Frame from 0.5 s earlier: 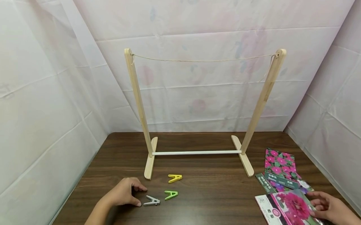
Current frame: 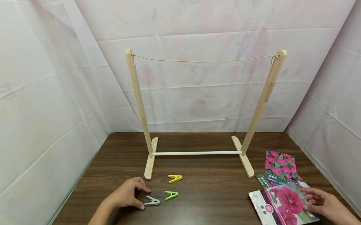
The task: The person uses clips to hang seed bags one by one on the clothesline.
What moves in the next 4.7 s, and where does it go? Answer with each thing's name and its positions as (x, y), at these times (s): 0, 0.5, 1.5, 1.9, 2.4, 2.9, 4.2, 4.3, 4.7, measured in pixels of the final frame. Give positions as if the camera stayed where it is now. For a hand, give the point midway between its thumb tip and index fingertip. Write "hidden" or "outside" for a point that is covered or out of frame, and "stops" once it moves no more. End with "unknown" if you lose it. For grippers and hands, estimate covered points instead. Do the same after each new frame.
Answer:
gray clothespin: (152, 201) (152, 198) (155, 184) (156, 182) (162, 180) (165, 173) (166, 152) (166, 150) hidden
magenta hollyhock seed packet with white label: (283, 205) (276, 202) (263, 192) (254, 181) (247, 177) (239, 171) (211, 152) (212, 149) hidden
left hand: (143, 202) (142, 199) (144, 186) (146, 185) (153, 180) (157, 173) (158, 152) (158, 150) unknown
right hand: (298, 200) (290, 192) (278, 178) (271, 171) (263, 166) (251, 157) (224, 142) (224, 140) unknown

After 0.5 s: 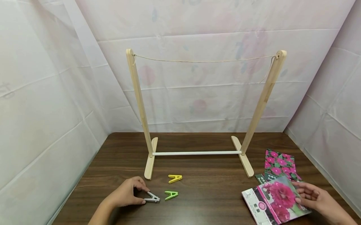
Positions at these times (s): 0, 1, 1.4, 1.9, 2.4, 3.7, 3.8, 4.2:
gray clothespin: (152, 198) (155, 183) (156, 182) (162, 180) (165, 173) (166, 152) (166, 150) hidden
magenta hollyhock seed packet with white label: (275, 202) (263, 191) (253, 181) (247, 177) (239, 172) (211, 152) (212, 149) hidden
left hand: (142, 199) (144, 186) (147, 185) (153, 180) (157, 173) (158, 152) (158, 150) unknown
right hand: (289, 192) (277, 178) (271, 170) (263, 166) (250, 156) (224, 142) (224, 140) unknown

